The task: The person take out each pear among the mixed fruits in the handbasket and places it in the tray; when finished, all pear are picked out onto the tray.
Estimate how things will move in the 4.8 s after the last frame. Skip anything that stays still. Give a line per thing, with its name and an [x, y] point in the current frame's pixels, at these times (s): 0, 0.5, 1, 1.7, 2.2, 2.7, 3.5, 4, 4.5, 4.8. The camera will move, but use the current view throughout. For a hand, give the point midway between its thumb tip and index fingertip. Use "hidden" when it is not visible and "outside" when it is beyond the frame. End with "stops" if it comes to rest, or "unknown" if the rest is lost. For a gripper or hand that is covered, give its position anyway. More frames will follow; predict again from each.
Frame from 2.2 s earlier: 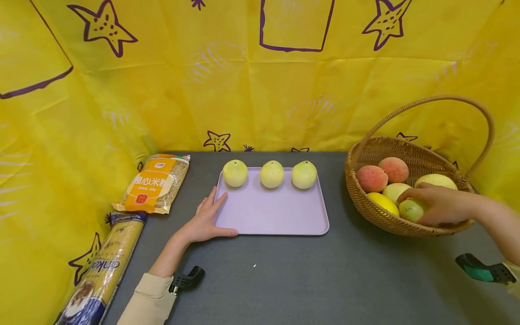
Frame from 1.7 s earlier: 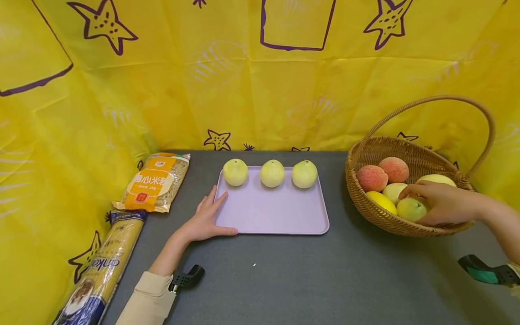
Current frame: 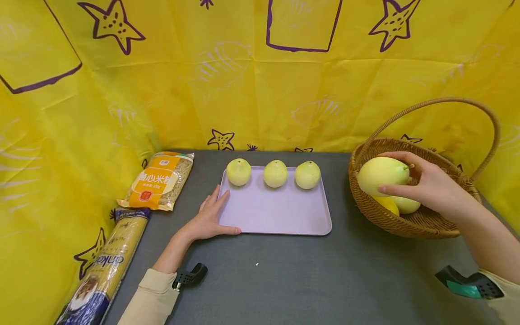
pale yellow-green pear: [383, 176] [340, 183] [310, 193] [279, 207] [260, 208] [244, 208] [235, 207] stops
right hand: [381, 172] [336, 178] [305, 190] [275, 204] [255, 204] [238, 204] [228, 204] stops

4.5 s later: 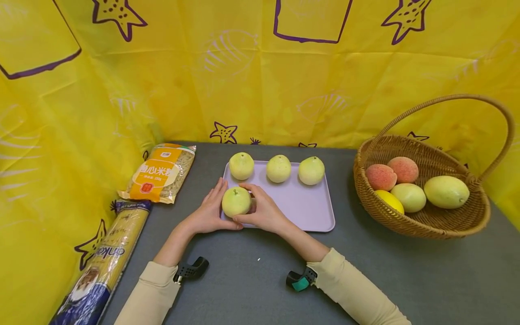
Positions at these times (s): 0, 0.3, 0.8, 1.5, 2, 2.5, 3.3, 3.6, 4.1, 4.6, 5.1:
large pale yellow-green pear: [446, 191] [446, 191] [446, 191] [446, 191] [446, 191] [446, 191] [446, 191] [446, 191] [442, 192] [442, 192] [432, 187]
right hand: [233, 202] [234, 201] [250, 199] [295, 192] [341, 185] [381, 179] [421, 178] [428, 183] [434, 192] [432, 195] [421, 187]

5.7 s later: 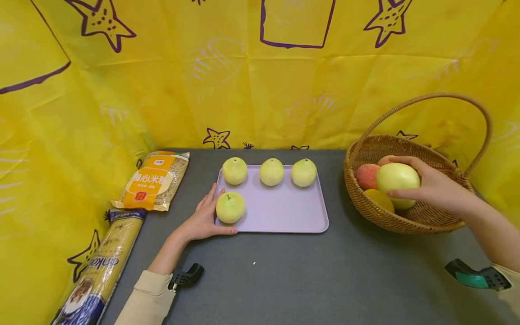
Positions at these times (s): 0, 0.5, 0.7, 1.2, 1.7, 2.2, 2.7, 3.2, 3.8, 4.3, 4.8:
large pale yellow-green pear: [398, 181] [373, 180] [364, 180] [333, 187] [306, 203] [293, 209] [280, 208] [272, 208] stops
right hand: [391, 176] [370, 171] [361, 173] [324, 182] [303, 201] [289, 206] [279, 204] [268, 204] [266, 204] [265, 206] [271, 205]

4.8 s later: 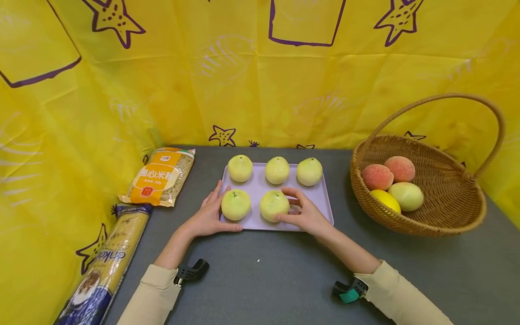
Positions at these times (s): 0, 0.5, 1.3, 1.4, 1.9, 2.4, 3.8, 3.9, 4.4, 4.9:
pale yellow-green pear: [405, 196] [405, 196] [405, 196] [405, 196] [405, 196] [405, 196] [408, 201] [409, 202] [411, 204] [419, 202]
right hand: [276, 204] [291, 202] [327, 192] [333, 191] [364, 175] [386, 173] [405, 197] unknown

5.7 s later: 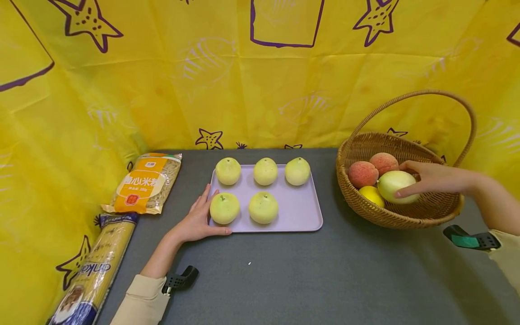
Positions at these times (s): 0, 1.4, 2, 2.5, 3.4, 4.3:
pale yellow-green pear: [398, 187] [359, 171] [332, 186] [318, 200] [304, 208] [303, 208]
right hand: [396, 184] [363, 169] [331, 185] [316, 199] [304, 205] [303, 209]

